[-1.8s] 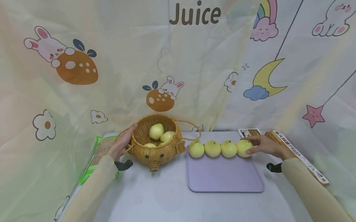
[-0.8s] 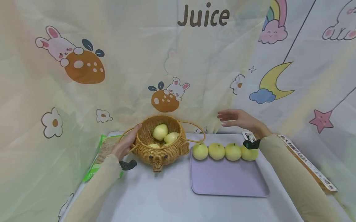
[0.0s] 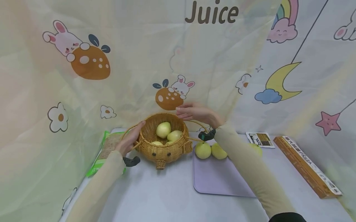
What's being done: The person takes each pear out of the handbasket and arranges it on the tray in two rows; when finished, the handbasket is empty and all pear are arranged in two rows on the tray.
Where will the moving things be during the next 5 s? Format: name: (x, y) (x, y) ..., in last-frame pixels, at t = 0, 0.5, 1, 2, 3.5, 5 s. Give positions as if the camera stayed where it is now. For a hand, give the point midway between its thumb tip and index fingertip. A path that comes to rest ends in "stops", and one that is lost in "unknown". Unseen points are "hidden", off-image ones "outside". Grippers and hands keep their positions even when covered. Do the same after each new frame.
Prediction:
yellow pear: (164, 129) (164, 129) (164, 129) (159, 133) (187, 117) (213, 155)
right hand: (179, 110) (159, 118) (159, 120) (160, 134) (185, 118) (212, 154)

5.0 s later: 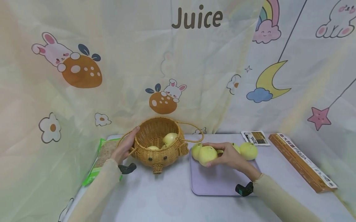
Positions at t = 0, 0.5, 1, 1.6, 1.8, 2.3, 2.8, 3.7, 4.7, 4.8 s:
yellow pear: (207, 156) (205, 163) (203, 165) (202, 165) (202, 165) (200, 168) stops
right hand: (206, 156) (204, 164) (200, 167) (202, 167) (202, 167) (201, 155) (181, 129) (153, 122) (160, 134) (162, 137)

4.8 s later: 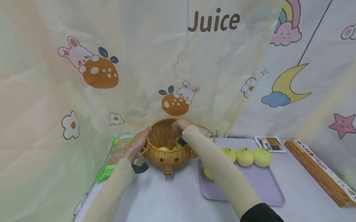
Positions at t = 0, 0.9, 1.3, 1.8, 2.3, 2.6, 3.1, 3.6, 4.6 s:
yellow pear: (179, 142) (174, 142) (171, 143) (166, 135) (164, 129) (166, 125) (176, 124) (190, 127) (209, 131)
right hand: (173, 138) (177, 144) (171, 143) (165, 135) (162, 129) (163, 125) (172, 123) (185, 124) (207, 131)

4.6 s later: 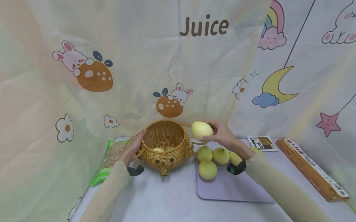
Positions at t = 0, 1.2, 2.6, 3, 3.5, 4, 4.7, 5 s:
yellow pear: (202, 131) (226, 156) (226, 170) stops
right hand: (200, 131) (225, 158) (226, 174) (227, 175) (226, 165) (197, 135) (167, 142) (168, 148)

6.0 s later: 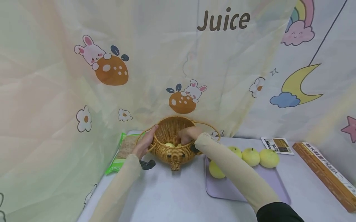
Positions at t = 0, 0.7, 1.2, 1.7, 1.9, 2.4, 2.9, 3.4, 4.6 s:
yellow pear: (180, 146) (179, 132) (188, 129) (200, 130) (206, 130) (226, 131) (246, 141) (259, 150) (262, 173)
right hand: (182, 147) (177, 133) (186, 128) (198, 126) (205, 126) (225, 127) (246, 136) (258, 144) (261, 170)

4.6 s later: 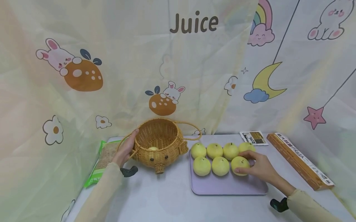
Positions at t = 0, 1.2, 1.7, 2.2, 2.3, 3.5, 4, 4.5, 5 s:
right hand: (239, 163) (238, 162) (241, 158) (218, 141) (207, 136) (153, 135) (147, 139) (150, 151) (153, 153)

